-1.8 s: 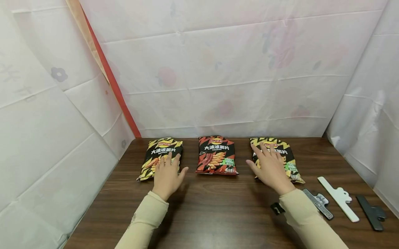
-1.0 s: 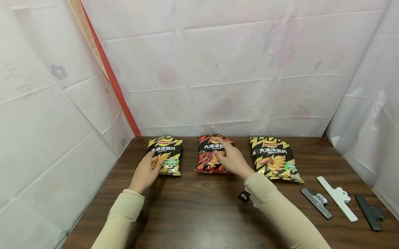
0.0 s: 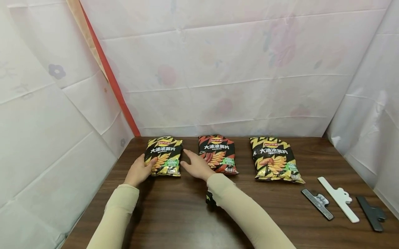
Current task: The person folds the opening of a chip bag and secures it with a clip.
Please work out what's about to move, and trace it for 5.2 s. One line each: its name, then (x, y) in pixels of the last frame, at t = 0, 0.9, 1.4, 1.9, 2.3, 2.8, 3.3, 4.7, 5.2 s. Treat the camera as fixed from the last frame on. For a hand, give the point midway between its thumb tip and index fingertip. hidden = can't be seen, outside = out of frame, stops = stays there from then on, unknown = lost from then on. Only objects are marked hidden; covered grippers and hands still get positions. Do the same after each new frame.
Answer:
yellow and black chip bag: (163, 156) (163, 157) (163, 157) (162, 158) (163, 159) (164, 162) (163, 165) (170, 172) (177, 174)
left hand: (145, 156) (144, 160) (142, 159) (142, 159) (141, 160) (141, 162) (141, 165) (149, 171) (156, 172)
right hand: (176, 156) (171, 159) (169, 160) (171, 158) (173, 159) (173, 160) (174, 162) (184, 169) (191, 170)

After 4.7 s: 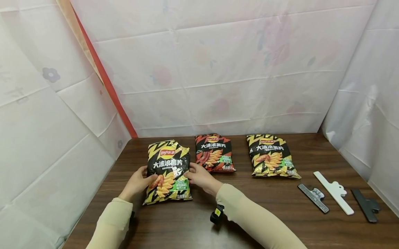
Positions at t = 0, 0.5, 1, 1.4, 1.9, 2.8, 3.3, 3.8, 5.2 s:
yellow and black chip bag: (168, 172) (175, 173) (181, 174) (188, 175) (196, 174) (209, 173) (216, 174) (219, 174) (220, 173)
left hand: (147, 172) (154, 173) (158, 175) (165, 175) (172, 175) (185, 173) (193, 173) (195, 173) (196, 174)
right hand: (181, 168) (189, 169) (196, 169) (202, 169) (210, 169) (224, 168) (231, 169) (234, 168) (236, 153)

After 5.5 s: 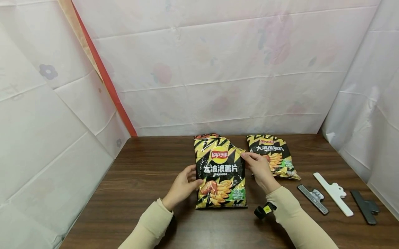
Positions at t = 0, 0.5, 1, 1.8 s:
left hand: (195, 173) (188, 158) (191, 139) (216, 131)

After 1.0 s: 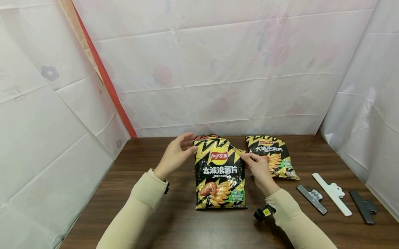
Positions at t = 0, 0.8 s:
left hand: (191, 140) (215, 132)

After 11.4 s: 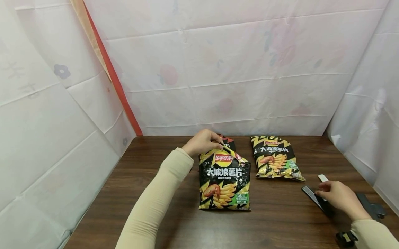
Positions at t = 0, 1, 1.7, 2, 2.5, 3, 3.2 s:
small dark gray bag clip: (317, 200) (315, 199) (315, 199) (313, 194) (306, 181) (296, 168) (290, 165)
right hand: (313, 190) (314, 194) (314, 190) (312, 186) (306, 173) (295, 162) (290, 158)

